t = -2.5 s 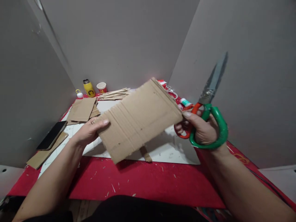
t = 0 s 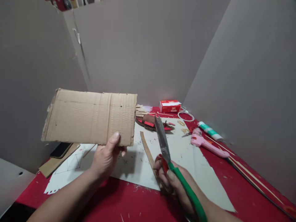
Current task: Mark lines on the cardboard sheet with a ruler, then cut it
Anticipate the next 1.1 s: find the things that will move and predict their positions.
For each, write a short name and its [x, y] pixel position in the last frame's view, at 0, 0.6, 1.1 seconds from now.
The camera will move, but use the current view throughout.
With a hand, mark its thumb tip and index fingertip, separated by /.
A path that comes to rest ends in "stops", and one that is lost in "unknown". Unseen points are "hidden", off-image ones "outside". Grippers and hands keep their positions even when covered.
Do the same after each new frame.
brown corrugated cardboard sheet: [92, 118] [82, 126] [83, 130]
scissors with green and red handles: [167, 159] [142, 168] [142, 170]
left hand: [119, 130]/[125, 139] [116, 133]/[120, 139] [120, 137]/[127, 146]
right hand: [165, 168]/[156, 170] [133, 186]/[128, 174] [137, 184]/[129, 174]

